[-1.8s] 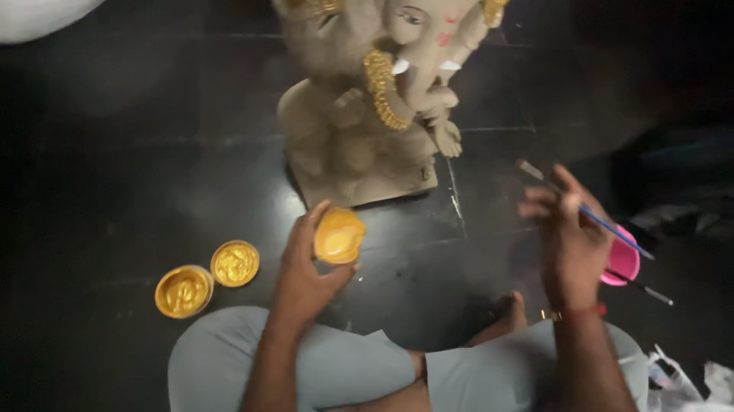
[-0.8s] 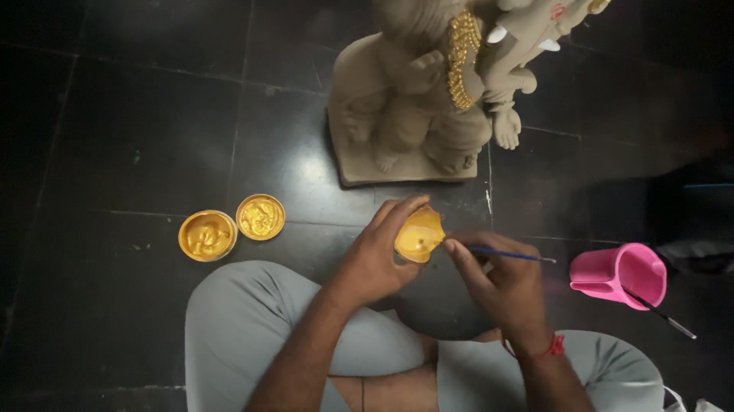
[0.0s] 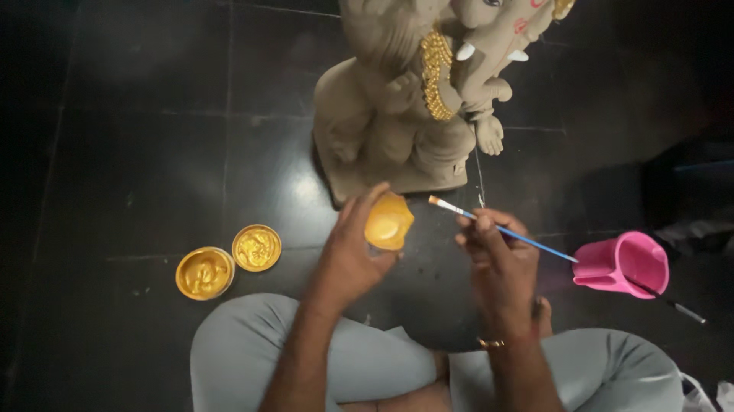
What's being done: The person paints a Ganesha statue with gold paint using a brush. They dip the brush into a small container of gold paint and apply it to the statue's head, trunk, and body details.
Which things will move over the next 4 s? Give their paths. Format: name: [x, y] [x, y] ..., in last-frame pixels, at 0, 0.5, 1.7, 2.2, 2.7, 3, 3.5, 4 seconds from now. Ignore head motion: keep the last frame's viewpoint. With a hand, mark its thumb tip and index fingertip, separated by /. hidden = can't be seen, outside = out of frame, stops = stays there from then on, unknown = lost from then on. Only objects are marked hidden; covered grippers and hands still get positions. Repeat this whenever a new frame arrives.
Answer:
small cut plastic cup of gold paint: [389, 223] [392, 182] [402, 183] [406, 183] stops
blue-handled paintbrush: [502, 230] [492, 190] [488, 163] [478, 169] [462, 191] [455, 188] [454, 182] [459, 182]
left hand: [398, 249]/[385, 182] [403, 211]/[389, 143] [411, 211]/[398, 147] [415, 214]/[403, 149] [420, 207]/[405, 149] [415, 207]/[400, 150] stops
right hand: [486, 219]/[479, 212] [488, 178]/[483, 174] [474, 145]/[472, 144] [462, 147]/[460, 147] [456, 166]/[460, 156] [449, 160]/[452, 149] [444, 152]/[445, 145] [449, 152]/[450, 148]

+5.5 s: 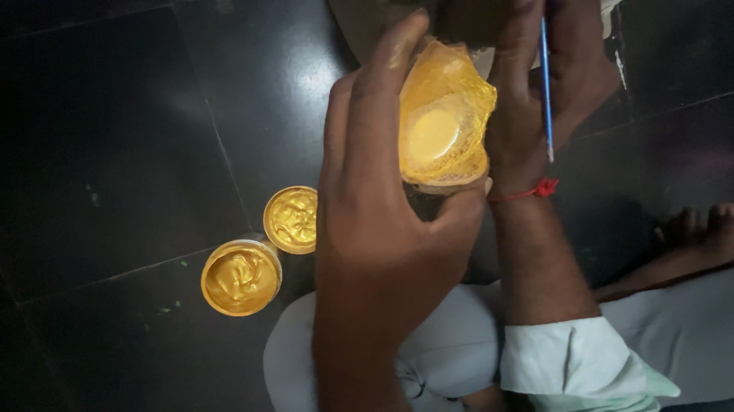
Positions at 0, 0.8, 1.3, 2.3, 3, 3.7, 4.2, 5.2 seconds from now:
small cut plastic cup of gold paint: [444, 118] [432, 120] [437, 129] [438, 134] [437, 133] [417, 142] [386, 149] [381, 138]
blue-handled paintbrush: [546, 71] [569, 75] [534, 75] [536, 84] [551, 97] [583, 151] [636, 87] [635, 11]
left hand: [484, 176]/[412, 36] [470, 183]/[399, 43] [465, 189]/[405, 40] [463, 184]/[408, 36] [462, 187]/[416, 35] [449, 193]/[394, 56] [425, 198]/[356, 66] [416, 189]/[352, 50]
right hand: outside outside outside [518, 12]/outside [534, 15]/outside [573, 111]/[572, 82] [579, 35]/[582, 8] outside

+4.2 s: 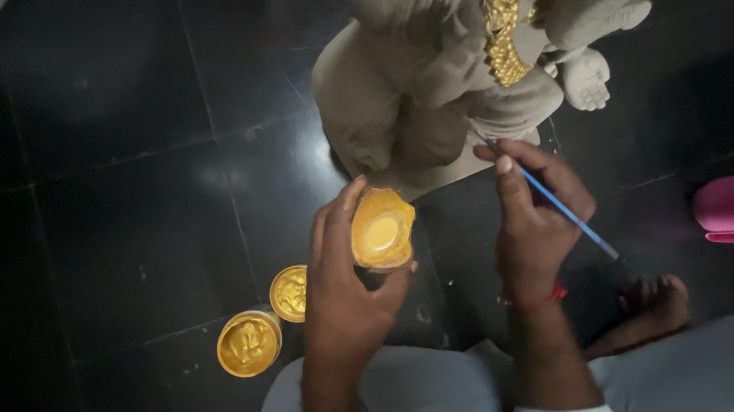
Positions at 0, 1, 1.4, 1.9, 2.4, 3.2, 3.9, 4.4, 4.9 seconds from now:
small cut plastic cup of gold paint: [382, 229] [378, 223] [379, 224] [380, 220] [383, 220] [407, 223] [408, 222] [415, 227] [523, 298]
blue-handled paintbrush: [542, 190] [529, 150] [534, 152] [543, 155] [530, 159] [526, 186] [549, 170] [635, 224] outside
left hand: [410, 262]/[362, 179] [402, 256]/[360, 172] [401, 258]/[360, 175] [403, 255]/[361, 172] [408, 255]/[365, 170] [427, 259]/[392, 172] [428, 256]/[392, 171] [437, 272]/[400, 175] [533, 345]/[522, 250]
right hand: [504, 158]/[504, 142] [482, 122]/[480, 111] [486, 125]/[484, 111] [493, 122]/[488, 113] [488, 125]/[484, 113] [500, 147]/[507, 139] [531, 138]/[534, 128] [600, 193]/[594, 180] outside

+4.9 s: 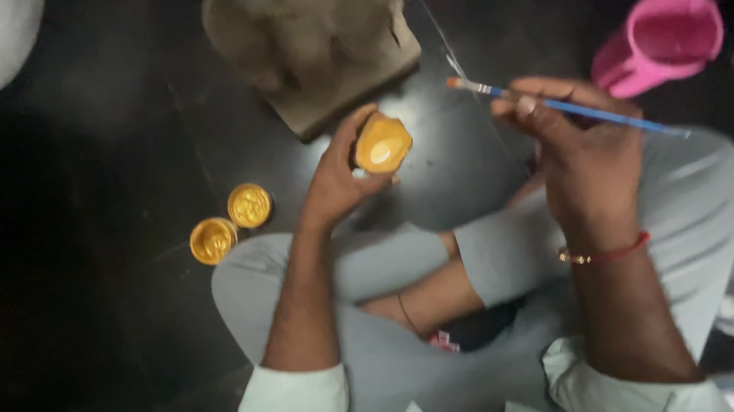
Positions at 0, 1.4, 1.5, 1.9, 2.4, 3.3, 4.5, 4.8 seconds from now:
small cut plastic cup of gold paint: [382, 144] [388, 162] [383, 159] [372, 152] [362, 149] [324, 130] [354, 113] [356, 115]
blue-handled paintbrush: [568, 108] [448, 142] [444, 144] [421, 136] [422, 130] [438, 76] [441, 69] [467, 68]
left hand: [398, 178]/[373, 108] [407, 194]/[374, 126] [405, 190]/[369, 122] [389, 175]/[357, 112] [384, 178]/[349, 110] [349, 154]/[301, 94] [376, 142]/[334, 83] [378, 143]/[337, 83]
right hand: [525, 105]/[522, 90] [414, 159]/[423, 146] [408, 155]/[415, 145] [390, 151]/[388, 138] [386, 143]/[387, 129] [425, 65]/[421, 56] [412, 47]/[412, 62] [434, 43]/[437, 58]

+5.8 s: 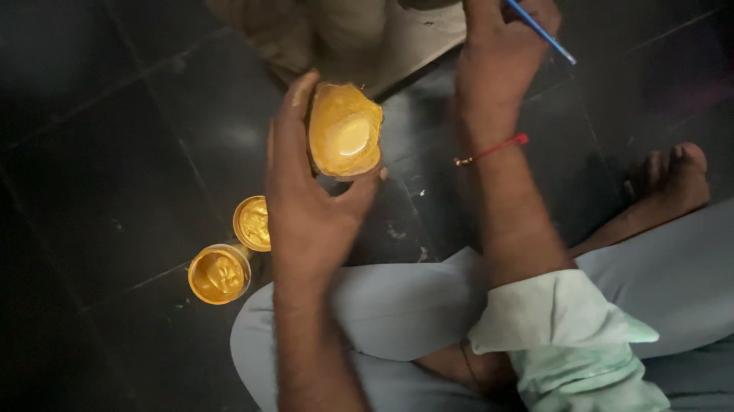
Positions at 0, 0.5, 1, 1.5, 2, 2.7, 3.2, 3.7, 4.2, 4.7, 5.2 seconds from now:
small cut plastic cup of gold paint: [345, 130] [340, 132] [337, 134] [333, 136] [332, 137] [329, 140] [315, 138] [312, 140] stops
blue-handled paintbrush: [531, 23] [498, 24] [477, 34] [477, 27] [475, 33] [455, 32] [441, 26] [433, 30] [430, 23] [420, 27] [421, 21]
left hand: [378, 166]/[310, 82] [374, 169]/[306, 79] [372, 168]/[303, 77] [369, 170]/[299, 79] [365, 171]/[299, 81] [365, 174]/[294, 87] [351, 167]/[278, 85] [345, 172]/[276, 91] stops
right hand: outside/[486, 10] outside/[452, 3] outside/[416, 11] outside/[421, 12] [423, 2]/[423, 7] outside outside outside outside outside outside

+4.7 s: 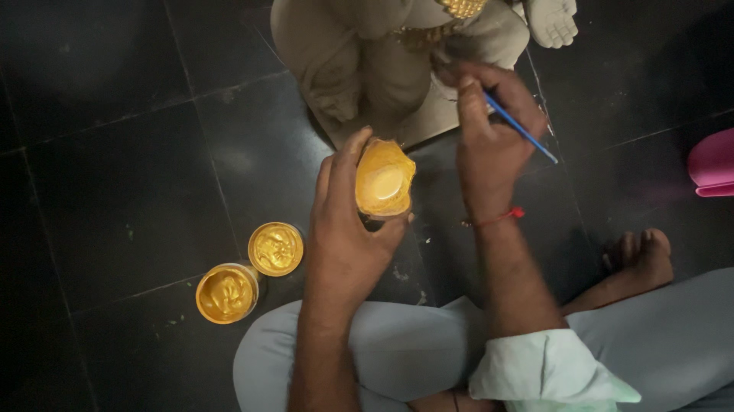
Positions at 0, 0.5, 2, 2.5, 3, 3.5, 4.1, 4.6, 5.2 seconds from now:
small cut plastic cup of gold paint: [384, 180] [386, 181] [410, 207] [418, 225] [411, 218] [400, 194] [410, 183] stops
blue-handled paintbrush: [497, 106] [502, 103] [601, 197] [524, 239] [578, 201] [554, 95] [536, 78] [535, 78] [527, 87]
left hand: [406, 213]/[366, 129] [405, 211]/[369, 129] [431, 254]/[397, 157] [437, 263]/[415, 175] [431, 258]/[406, 166] [422, 225]/[383, 148] [434, 218]/[395, 137] stops
right hand: [468, 76]/[459, 67] [460, 69]/[453, 61] [537, 204]/[526, 190] [475, 241]/[469, 226] [510, 199]/[502, 187] [515, 75]/[517, 64] [495, 55]/[516, 55] [492, 56]/[517, 52] [487, 59]/[492, 58]

